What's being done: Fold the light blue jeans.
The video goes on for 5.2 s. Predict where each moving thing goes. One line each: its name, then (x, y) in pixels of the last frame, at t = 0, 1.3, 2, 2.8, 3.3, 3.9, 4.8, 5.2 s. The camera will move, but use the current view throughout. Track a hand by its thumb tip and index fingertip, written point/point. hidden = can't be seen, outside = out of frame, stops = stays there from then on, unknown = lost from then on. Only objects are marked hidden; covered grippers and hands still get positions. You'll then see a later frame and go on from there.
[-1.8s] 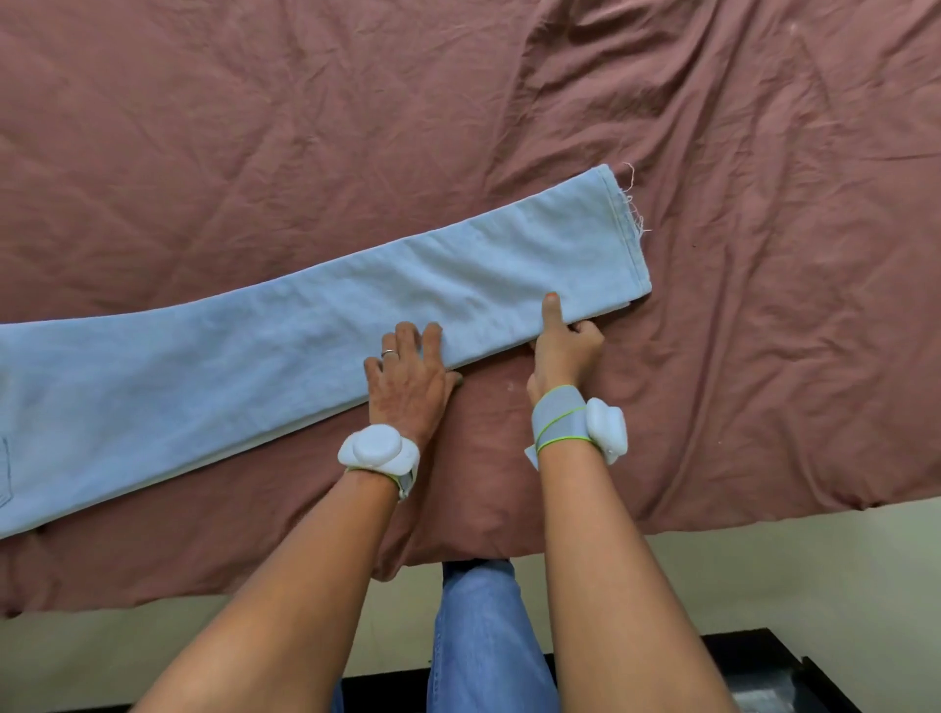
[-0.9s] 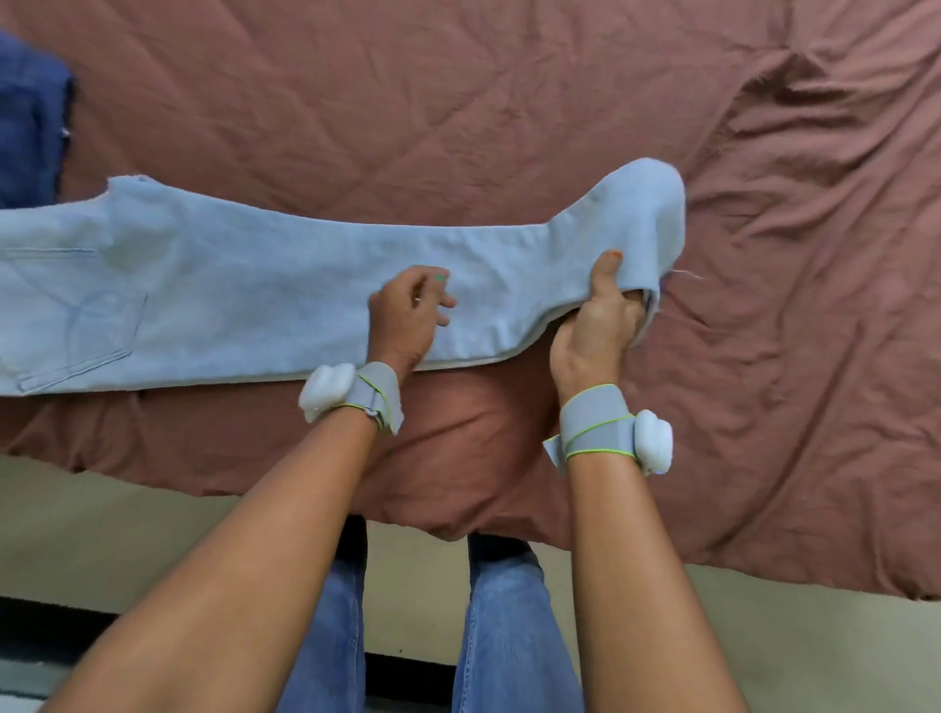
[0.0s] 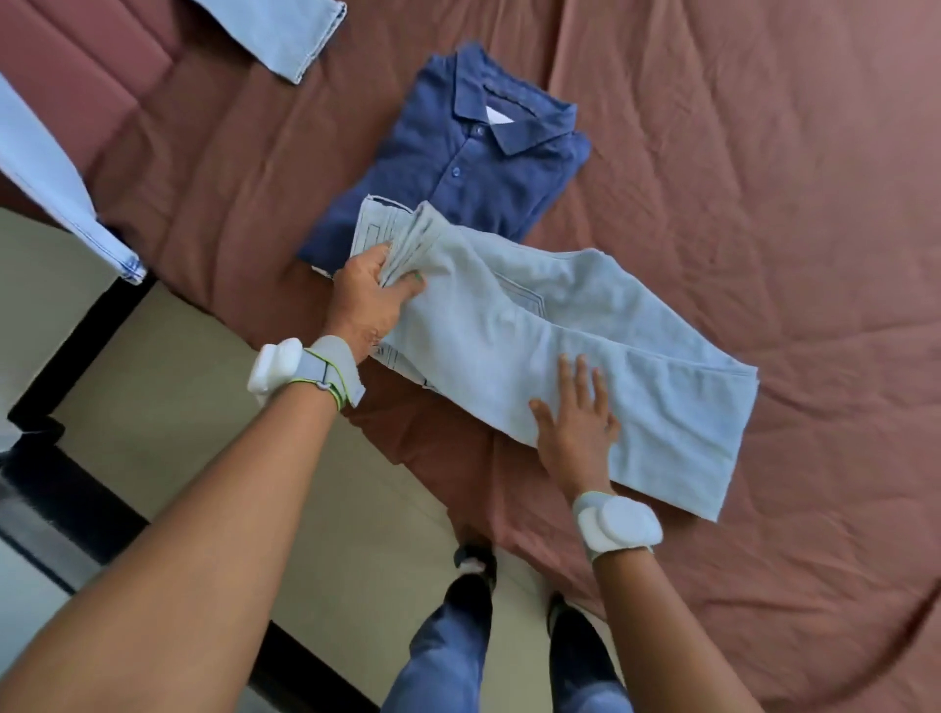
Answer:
light blue jeans with brown patch: (537, 345) (545, 346) (547, 337) (533, 330) (463, 282) (462, 301) (579, 340) (663, 280)
left hand: (420, 275)/(413, 256) (522, 389)/(537, 313) (586, 432)/(615, 354) (547, 342)/(541, 301) (396, 243)/(394, 252) (404, 271)/(364, 261) (533, 280)/(522, 286) (647, 191)/(605, 202)
right hand: (542, 399)/(570, 356) (684, 410)/(729, 384) (700, 421)/(763, 415) (654, 337)/(658, 324) (374, 284)/(380, 263) (520, 301)/(563, 283) (651, 344)/(702, 345) (610, 313)/(685, 243)

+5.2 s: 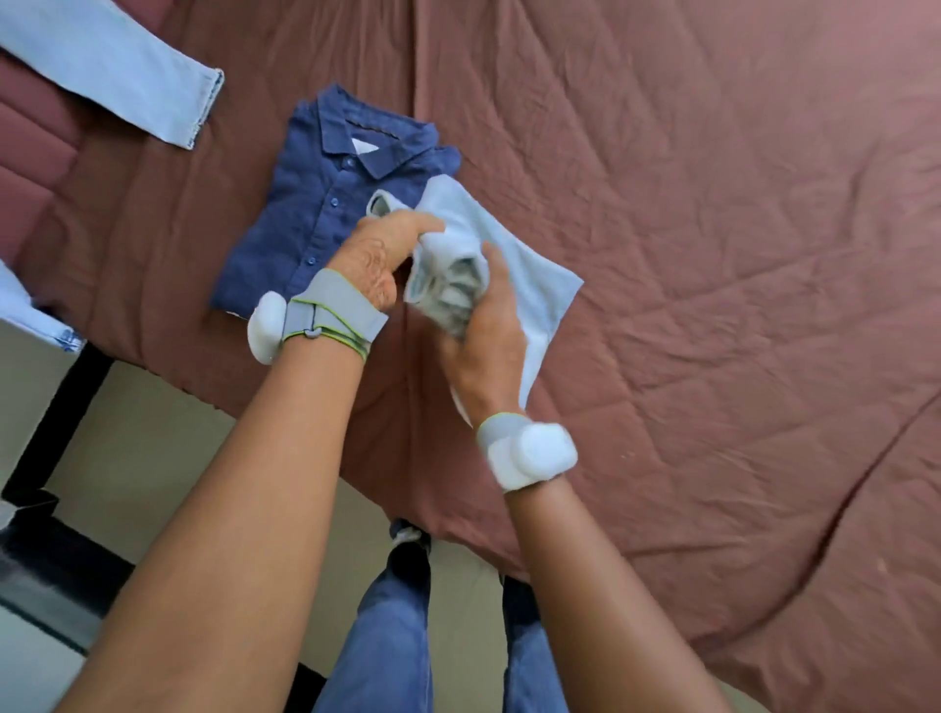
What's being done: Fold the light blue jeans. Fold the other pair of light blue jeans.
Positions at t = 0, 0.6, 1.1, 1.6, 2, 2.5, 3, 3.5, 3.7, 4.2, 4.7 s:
light blue jeans with black patch: (110, 66) (110, 66) (110, 66) (110, 66) (110, 66) (110, 66) (110, 66) outside outside outside hidden
left hand: (448, 200)/(434, 213) (460, 247)/(425, 216) (481, 328)/(477, 268) (454, 317)/(457, 283) (342, 295)/(349, 279) outside unknown
right hand: (443, 310)/(496, 237) (571, 237)/(606, 241) (494, 313)/(518, 276) (488, 311)/(510, 284) (419, 265)/(414, 289) outside unknown

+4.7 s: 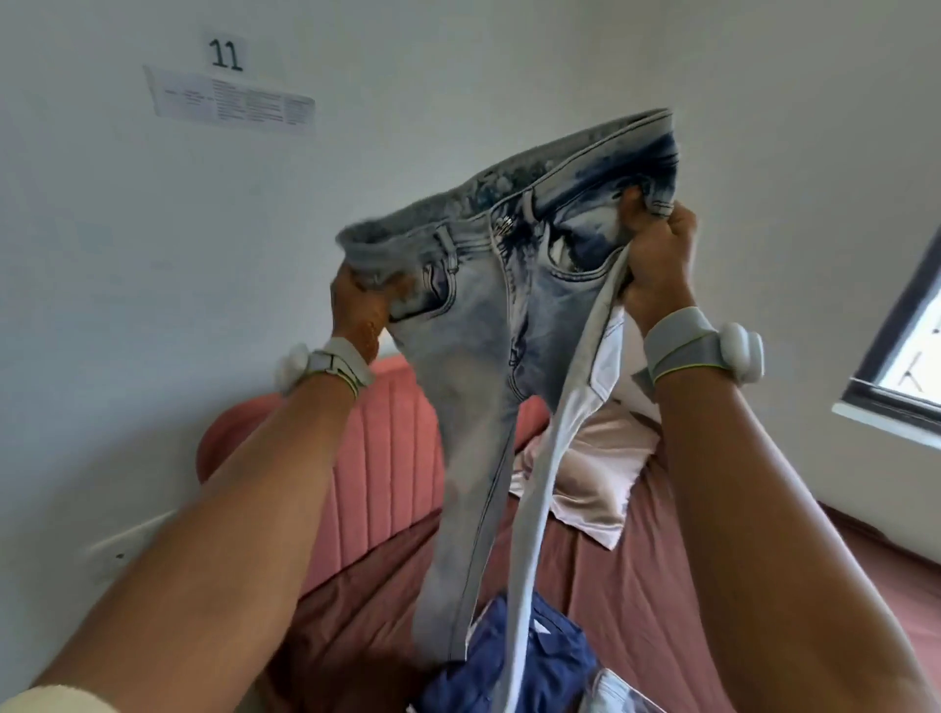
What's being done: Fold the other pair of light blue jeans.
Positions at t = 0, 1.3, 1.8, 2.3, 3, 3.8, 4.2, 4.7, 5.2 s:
light blue jeans with black patch: (493, 375) (745, 543) (759, 588) (761, 615) (711, 598) outside outside outside outside
left hand: (416, 280)/(387, 253) (882, 290)/(791, 281) outside (907, 314)/(863, 266) (903, 337)/(845, 274) unknown
right hand: (617, 196)/(616, 208) outside outside (853, 609)/(916, 575) outside outside outside outside outside

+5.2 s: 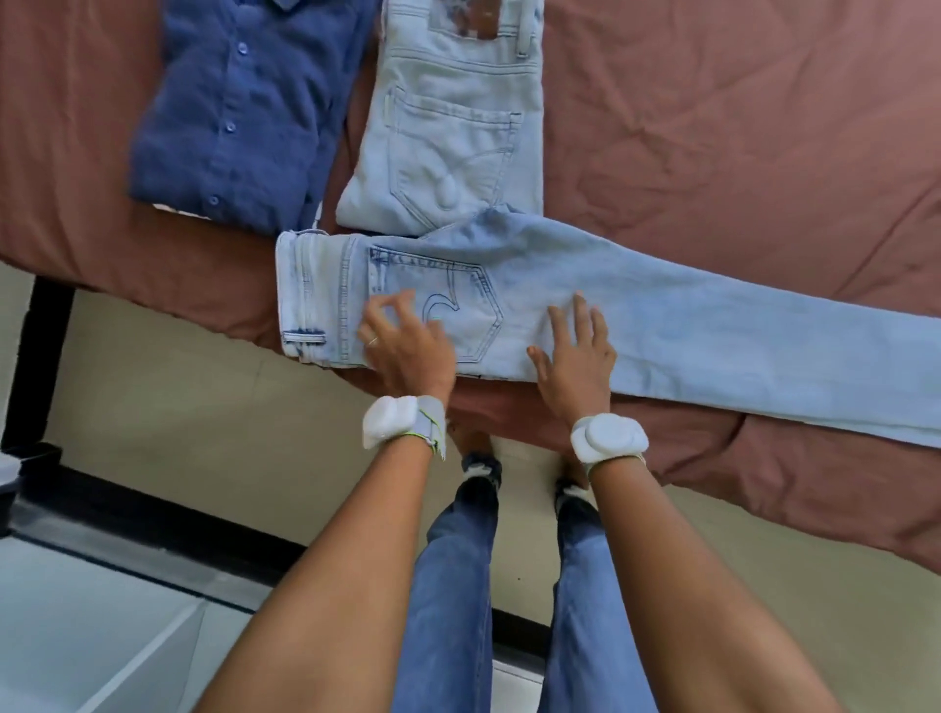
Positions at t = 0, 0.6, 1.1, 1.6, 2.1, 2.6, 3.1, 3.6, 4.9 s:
light blue jeans with black patch: (610, 323) (610, 323) (680, 335) (700, 337) (660, 335) (660, 335) (632, 326) (467, 293) (460, 306)
left hand: (431, 322)/(408, 293) (713, 407)/(727, 324) (755, 426)/(781, 398) (785, 410)/(810, 415) (782, 403)/(807, 333) (796, 438)/(805, 345) (750, 374)/(745, 356) (263, 272)/(342, 275) (508, 366)/(513, 294)
right hand: (536, 348)/(555, 310) (797, 352)/(857, 343) (921, 409)/outside outside (874, 373)/(914, 344) (876, 387)/(931, 437) (872, 348)/(891, 362) (449, 371)/(430, 339) (606, 316)/(657, 287)

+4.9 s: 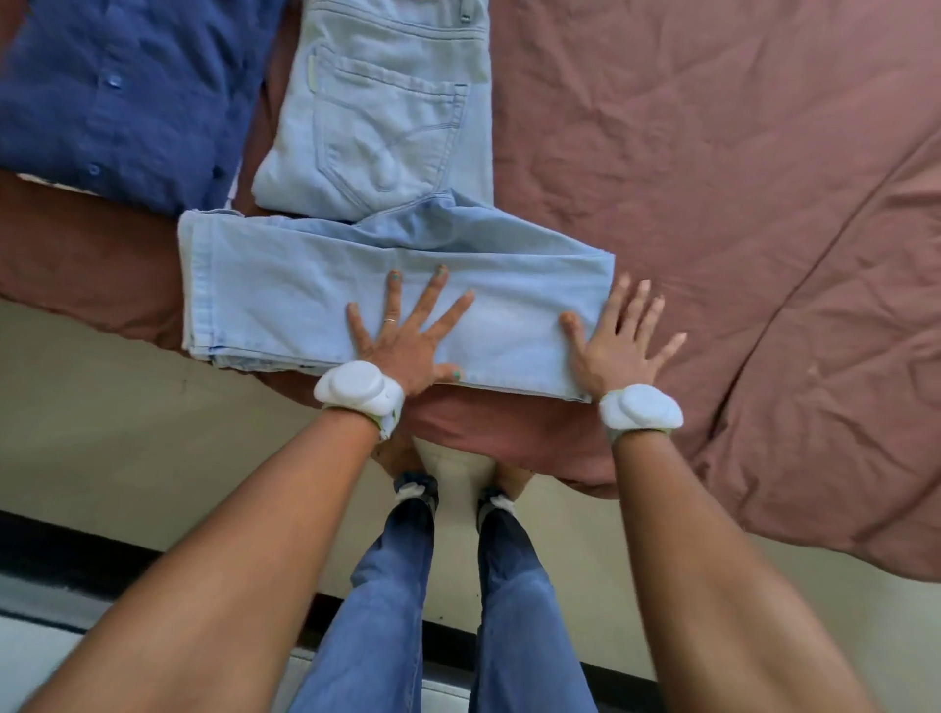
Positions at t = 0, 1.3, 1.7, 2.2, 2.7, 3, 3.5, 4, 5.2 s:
light blue jeans with black patch: (404, 301) (615, 343) (618, 343) (611, 352) (523, 317) (514, 310) (515, 310) (520, 316) (451, 224)
left hand: (457, 368)/(461, 288) (607, 399)/(622, 328) (631, 406)/(653, 318) (621, 328)/(613, 300) (438, 262)/(434, 305) (457, 287)/(450, 261) (497, 335)/(474, 267) (469, 300)/(406, 294) (367, 154)/(383, 165)
right hand: (563, 313)/(616, 282) (804, 377)/(818, 385) (805, 376)/(808, 377) (695, 321)/(722, 303) (432, 318)/(420, 307) (508, 327)/(515, 285) (516, 321)/(543, 272) (507, 324)/(538, 271) (545, 157)/(542, 155)

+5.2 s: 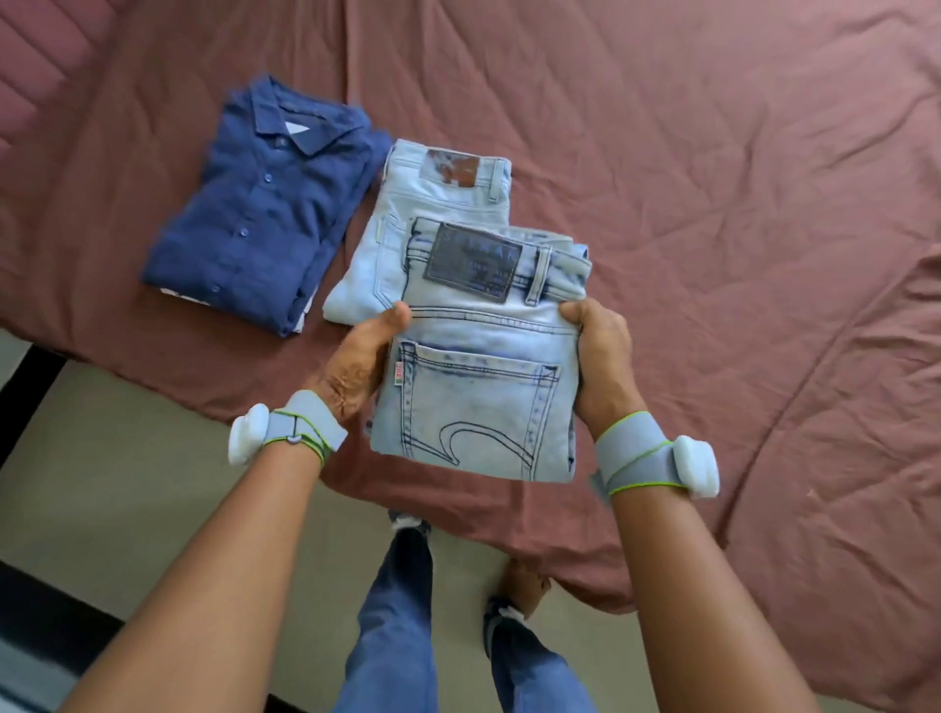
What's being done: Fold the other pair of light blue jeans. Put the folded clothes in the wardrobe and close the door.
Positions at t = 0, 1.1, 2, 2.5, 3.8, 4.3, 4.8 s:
light blue jeans with brown patch: (412, 209) (412, 209) (436, 240) (431, 243) hidden hidden hidden
light blue jeans with black patch: (482, 353) (438, 238) (443, 238) (438, 230) hidden hidden hidden
left hand: (427, 304)/(436, 306) (431, 241)/(418, 201) (397, 198)/(390, 220) (392, 184)/(405, 210) unknown
right hand: (556, 310)/(553, 310) (436, 233)/(451, 198) (496, 190)/(494, 243) (492, 188)/(473, 221) unknown

